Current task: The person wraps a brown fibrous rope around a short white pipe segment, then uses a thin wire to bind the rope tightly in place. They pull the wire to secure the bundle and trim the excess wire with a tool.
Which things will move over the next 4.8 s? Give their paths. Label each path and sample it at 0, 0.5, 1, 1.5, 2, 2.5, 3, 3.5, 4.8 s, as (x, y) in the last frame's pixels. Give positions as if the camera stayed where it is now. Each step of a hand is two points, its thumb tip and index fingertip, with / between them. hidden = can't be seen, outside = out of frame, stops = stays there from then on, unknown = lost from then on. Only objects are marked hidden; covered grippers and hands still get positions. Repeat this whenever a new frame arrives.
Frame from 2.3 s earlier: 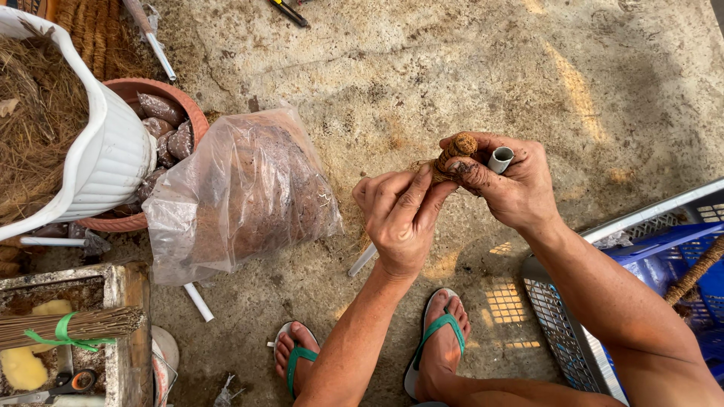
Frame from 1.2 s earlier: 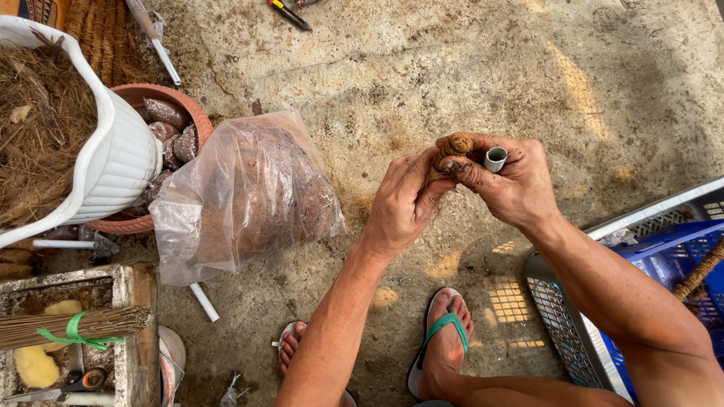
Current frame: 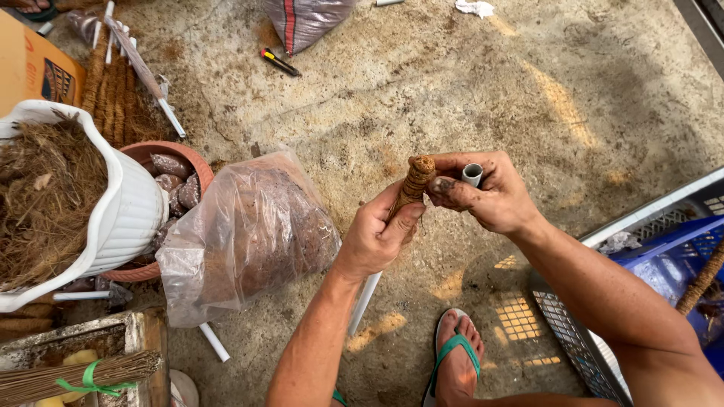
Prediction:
white pipe wrapped in brown coconut fiber: (405, 201) (414, 215) (428, 211) (422, 213) (421, 211) (432, 202) (423, 204) stops
short pipe spool of black thread: (472, 175) (526, 231) (509, 199) (485, 209) (479, 195) (469, 191) (461, 187) (465, 188) (466, 191)
left hand: (418, 210)/(430, 190) (433, 221)/(447, 193) (452, 231)/(459, 193) (438, 232)/(445, 177) (431, 229)/(420, 133) (445, 217)/(424, 147) (444, 231)/(397, 159) (423, 225)/(412, 216) (432, 222)/(411, 231)
right hand: (437, 188)/(421, 164) (471, 238)/(478, 224) (458, 216)/(450, 170) (435, 221)/(444, 174) (434, 224)/(431, 182) (436, 225)/(435, 191) (437, 221)/(429, 186) stops

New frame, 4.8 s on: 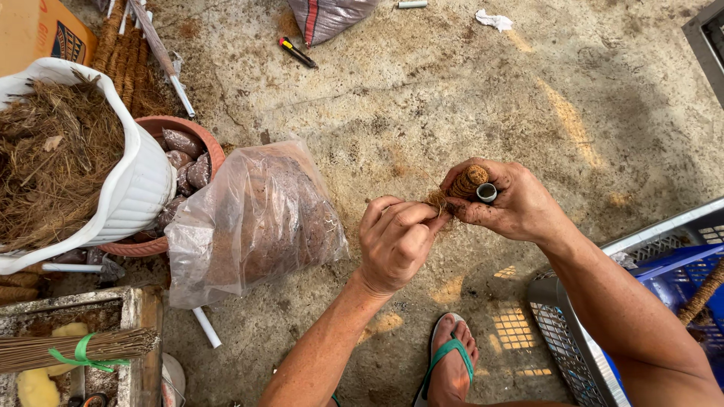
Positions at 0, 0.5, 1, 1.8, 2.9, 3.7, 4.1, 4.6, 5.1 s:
white pipe wrapped in brown coconut fiber: (446, 198) (446, 196) (451, 194) (447, 198) (445, 209) (448, 190) (443, 201) (441, 208) (422, 197)
short pipe spool of black thread: (485, 193) (487, 192) (491, 193) (496, 199) (492, 188) (486, 187) (496, 198) (499, 205) (493, 228)
left hand: (451, 221)/(432, 227) (448, 219)/(440, 207) (438, 215)/(445, 198) (442, 215)/(449, 183) (462, 223)/(449, 207) (445, 209)/(440, 205) (438, 214)/(439, 208) (432, 215)/(433, 211) (416, 200)/(417, 192)
right hand: (453, 219)/(450, 189) (455, 216)/(452, 185) (455, 211)/(453, 186) (457, 219)/(453, 192) (456, 206)/(452, 177) (449, 201)/(448, 179) (482, 215)/(448, 176) (489, 216)/(460, 204) (462, 216)/(454, 203)

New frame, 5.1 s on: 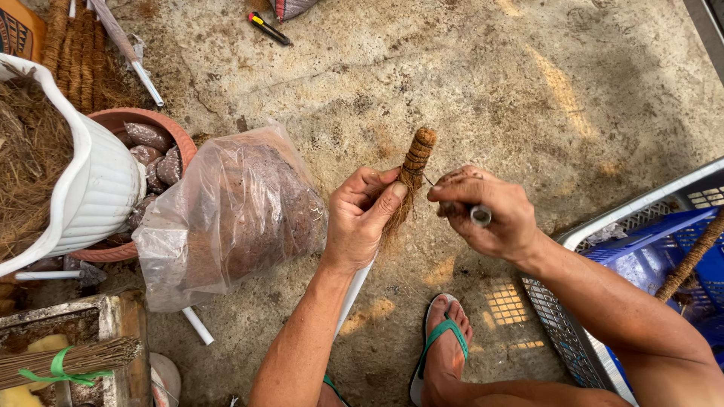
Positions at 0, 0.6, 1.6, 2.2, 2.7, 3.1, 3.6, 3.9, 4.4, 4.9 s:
white pipe wrapped in brown coconut fiber: (405, 187) (395, 187) (348, 234) (326, 236) (328, 246) (335, 243) (414, 229) (402, 213) (388, 207) (333, 258)
short pipe spool of black thread: (480, 216) (457, 235) (504, 259) (504, 278) (486, 216) (468, 202) (477, 226) (484, 242) (450, 279) (469, 231)
left hand: (398, 191)/(399, 182) (411, 182)/(412, 176) (442, 233)/(439, 233) (429, 243)/(429, 238) (437, 277)/(448, 261) (451, 282)/(458, 269) (461, 245)/(445, 231) (438, 216)/(430, 213) (416, 204)/(410, 190) (434, 249)/(430, 237)
right hand: (447, 205)/(439, 192) (430, 236)/(462, 230) (477, 245)/(492, 240) (482, 264)/(489, 251) (465, 240)/(477, 222) (457, 237)/(466, 219) (471, 223)/(456, 215) (451, 248)/(468, 244) (450, 279)/(454, 264) (453, 222)/(463, 216)

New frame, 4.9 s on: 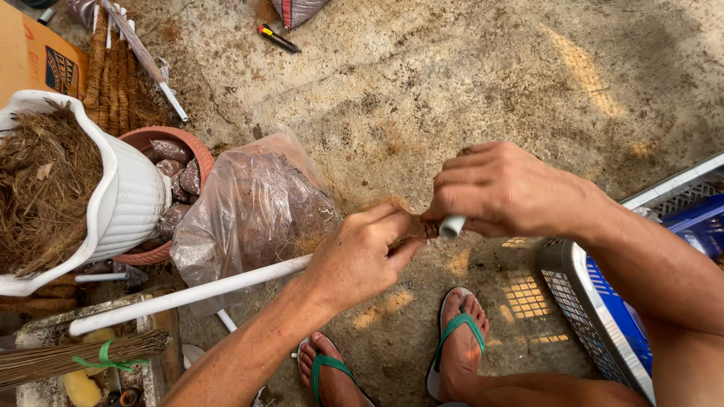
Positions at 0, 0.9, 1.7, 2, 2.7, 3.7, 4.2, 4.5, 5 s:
white pipe wrapped in brown coconut fiber: (322, 256) (378, 216) (356, 196) (364, 205) (365, 270) (380, 197) (286, 183) (281, 180) (272, 168)
short pipe spool of black thread: (454, 225) hidden (433, 255) (429, 272) (439, 188) (468, 227) (467, 255) (476, 238) (480, 230)
left hand: (421, 244)/(417, 232) (408, 224)/(401, 215) (387, 193)/(377, 185) (389, 201)/(376, 192) (452, 273)/(441, 266) (398, 191)/(384, 182) (296, 151)/(273, 143) (289, 143)/(264, 139) (283, 132)/(255, 125)
right hand: (438, 217)/(447, 211) (442, 207)/(431, 206) (412, 268)/(432, 250) (424, 267)/(426, 252) (411, 210)/(434, 195) (432, 242)/(452, 233) (431, 254)/(465, 259) (438, 232)/(464, 233) (440, 214)/(436, 206)

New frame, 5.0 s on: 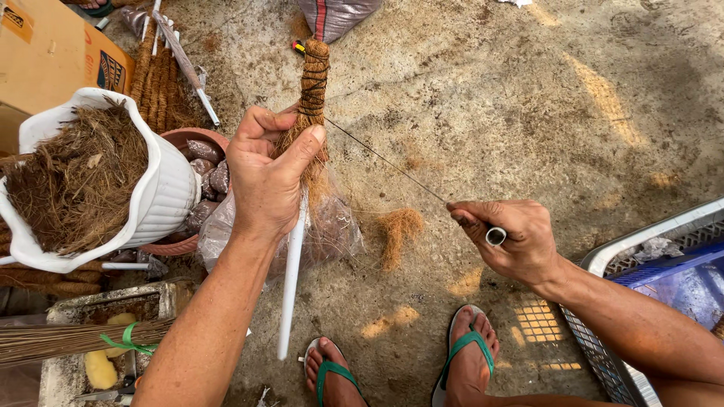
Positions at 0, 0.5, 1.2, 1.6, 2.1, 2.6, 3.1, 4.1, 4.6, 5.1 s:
white pipe wrapped in brown coconut fiber: (303, 164) (314, 154) (371, 262) (381, 263) (366, 253) (365, 260) (377, 270) (385, 208) (421, 183) (403, 192)
short pipe spool of black thread: (496, 236) (490, 282) (476, 134) (491, 127) (556, 210) (507, 153) (503, 157) (494, 229) (508, 191) (490, 189)
left hand: (316, 131)/(292, 124) (337, 149)/(326, 148) (441, 262)/(430, 255) (453, 262)/(447, 260) (436, 240)/(424, 241) (435, 252)/(422, 251) (453, 267)/(436, 268) (406, 207)/(391, 196) (439, 186)/(428, 165) (420, 190)/(414, 168)
right hand: (457, 219)/(454, 211) (451, 271)/(439, 253) (441, 150)/(426, 147) (453, 136)/(442, 138) (499, 220)/(488, 208) (457, 166)/(445, 163) (457, 159)/(445, 155) (457, 214)/(453, 206) (481, 190)/(474, 185) (468, 173)/(466, 166)

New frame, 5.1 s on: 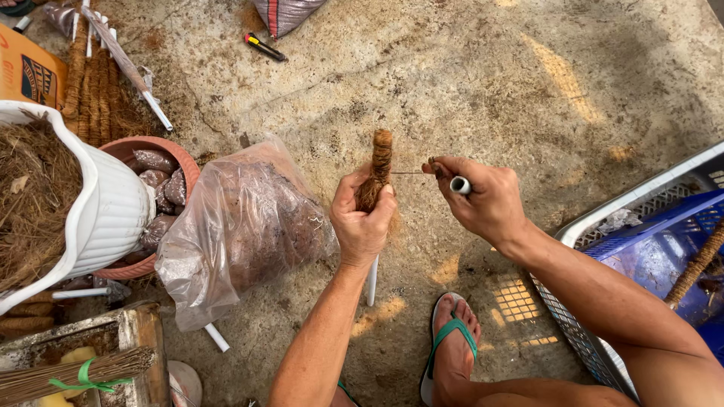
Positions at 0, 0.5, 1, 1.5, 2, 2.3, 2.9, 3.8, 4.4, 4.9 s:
white pipe wrapped in brown coconut fiber: (371, 194) (338, 198) (346, 199) (371, 193) (392, 227) (411, 235) (410, 241) (385, 178) (395, 169) (426, 179)
short pipe spool of black thread: (459, 185) (473, 173) (456, 245) (403, 287) (327, 209) (336, 210) (395, 146) (501, 164) (498, 159) (469, 158)
left hand: (389, 191)/(380, 168) (351, 183)/(340, 169) (360, 188)/(347, 170) (384, 189)/(371, 185) (418, 222)/(424, 212) (435, 238)/(437, 229) (422, 248)/(421, 239) (386, 173)/(396, 139) (420, 164)/(414, 119) (447, 175)/(450, 132)
right hand: (436, 170)/(433, 163) (444, 174)/(435, 186) (448, 233)/(436, 225) (403, 264)/(417, 262) (333, 228)/(332, 201) (343, 222)/(341, 201) (383, 165)/(401, 169) (470, 165)/(444, 151) (518, 128)/(469, 132) (476, 136)/(464, 110)

